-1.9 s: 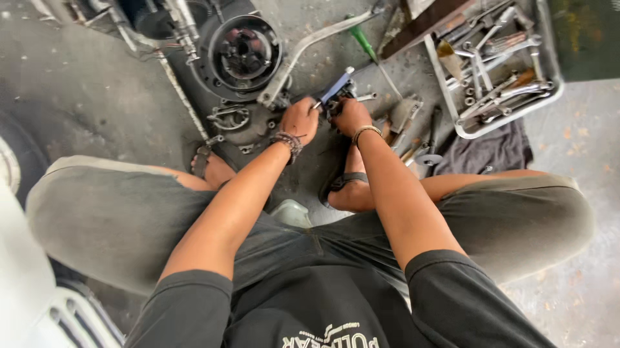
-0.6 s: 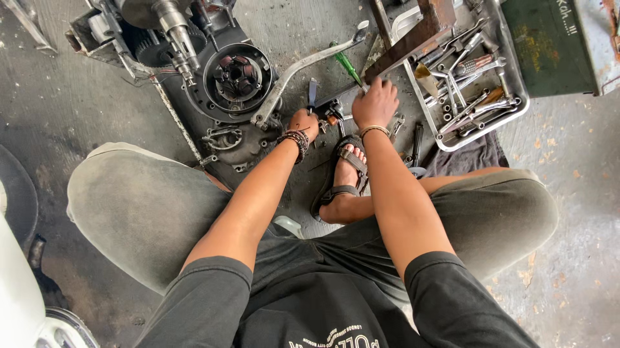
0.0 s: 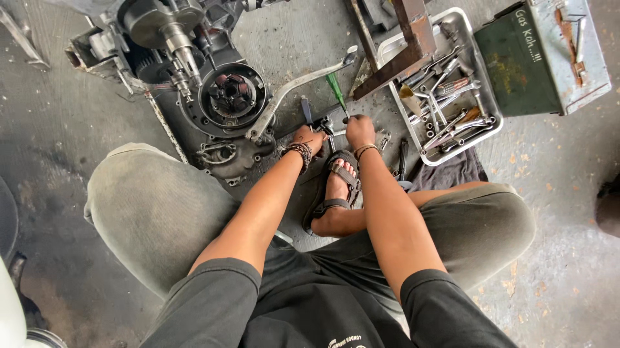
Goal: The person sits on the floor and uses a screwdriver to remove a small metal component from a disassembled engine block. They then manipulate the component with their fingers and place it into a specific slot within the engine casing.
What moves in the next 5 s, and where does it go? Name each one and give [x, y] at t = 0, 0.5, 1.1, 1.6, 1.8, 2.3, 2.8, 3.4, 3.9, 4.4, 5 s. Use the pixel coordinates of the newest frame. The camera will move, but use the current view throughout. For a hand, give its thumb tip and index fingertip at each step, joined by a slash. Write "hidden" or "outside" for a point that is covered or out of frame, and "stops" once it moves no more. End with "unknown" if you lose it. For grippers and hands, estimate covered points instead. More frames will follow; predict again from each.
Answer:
small dark sleeve bolt: hidden hidden hidden hidden [298, 120] outside outside outside outside outside outside
left hand: [326, 136]/[317, 144] [318, 133]/[307, 132] [311, 134]/[299, 129] [314, 122]/[308, 117] [306, 116]/[309, 110] outside outside outside outside outside outside
right hand: [350, 121]/[347, 123] [352, 122]/[349, 125] [362, 129]/[360, 135] [344, 116]/[347, 119] [343, 126]/[345, 130] [301, 47]/[312, 59] outside outside outside outside outside

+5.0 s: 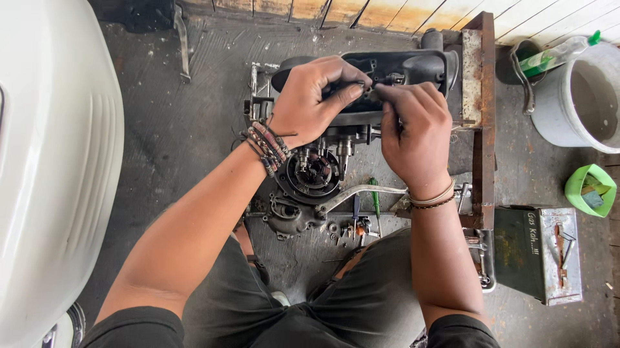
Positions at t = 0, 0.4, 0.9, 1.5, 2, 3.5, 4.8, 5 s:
right hand: [389, 100]/[377, 90] [382, 102]/[374, 91] [384, 94]/[375, 89] [384, 95]/[374, 87] [372, 108]/[381, 86] [371, 116]/[378, 87] stops

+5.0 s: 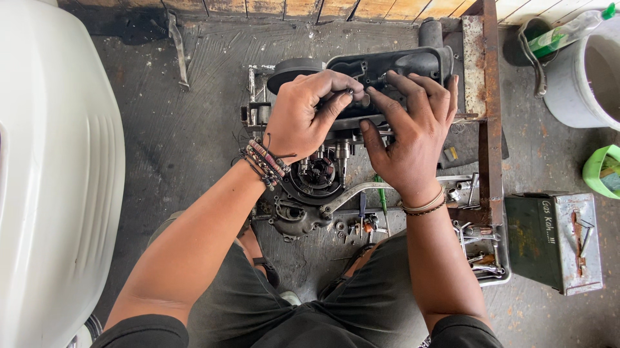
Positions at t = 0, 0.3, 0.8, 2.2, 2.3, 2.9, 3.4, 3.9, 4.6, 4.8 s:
left hand: [351, 90]/[363, 89] [356, 89]/[357, 87] [361, 87]/[362, 82] [354, 95]/[370, 72] [349, 94]/[369, 75] [353, 95]/[358, 95] [358, 93]/[348, 100] [352, 93]/[364, 92] [358, 96]/[352, 94] [353, 101]/[369, 76]
right hand: [363, 121]/[368, 93] [364, 122]/[368, 93] [365, 119]/[371, 89] [380, 115]/[403, 73] [400, 114]/[417, 71] [445, 95]/[445, 50] [443, 95]/[451, 50] [443, 93]/[445, 50] [443, 93]/[443, 53] [450, 94]/[451, 53]

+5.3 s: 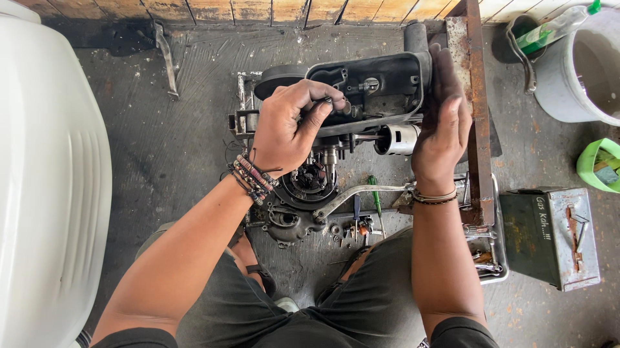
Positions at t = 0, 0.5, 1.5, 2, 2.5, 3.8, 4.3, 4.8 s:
left hand: [331, 101]/[340, 100] [339, 98]/[323, 109] [333, 101]/[339, 99] [340, 98]/[321, 110] [327, 102]/[347, 88] [332, 101]/[345, 93] [340, 98]/[333, 95] [331, 101]/[344, 82]
right hand: [458, 101]/[443, 56] [407, 108]/[435, 53] [405, 106]/[436, 54] stops

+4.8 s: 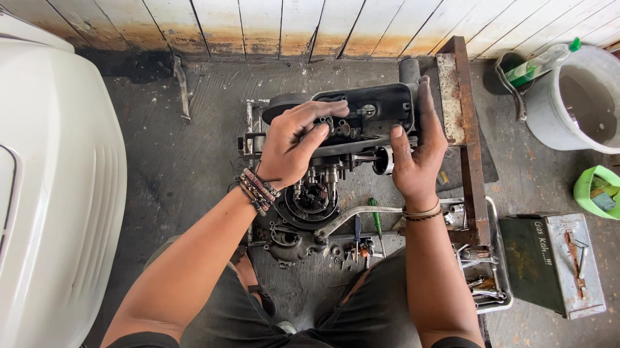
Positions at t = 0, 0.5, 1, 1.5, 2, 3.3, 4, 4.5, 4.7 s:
left hand: [332, 122]/[344, 107] [332, 121]/[343, 118] [334, 119]/[332, 117] [334, 119]/[341, 109] [328, 118]/[347, 114] [332, 129]/[341, 106] [333, 123]/[336, 122] [335, 124]/[328, 125] [331, 128]/[342, 107]

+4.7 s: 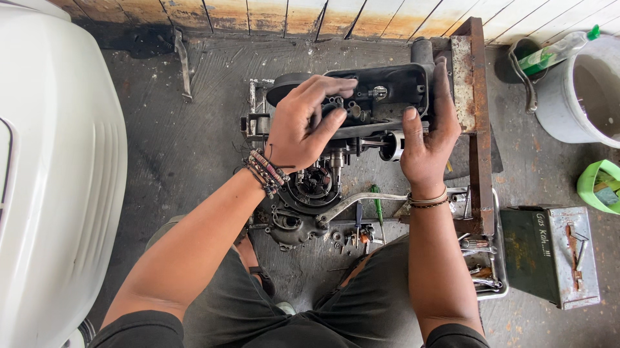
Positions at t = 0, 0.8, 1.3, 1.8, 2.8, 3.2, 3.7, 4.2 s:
left hand: [343, 109]/[355, 87] [347, 99]/[335, 110] [349, 108]/[349, 94] [345, 104]/[350, 106] [348, 110]/[363, 89] [348, 97]/[357, 91] [356, 101]/[340, 103] [341, 102]/[364, 90]
right hand: [411, 111]/[441, 66] [412, 111]/[442, 66] [412, 110]/[442, 67] [411, 109]/[441, 67] [412, 110]/[443, 66] [413, 101]/[449, 53] [408, 111]/[442, 66] [410, 110]/[442, 66]

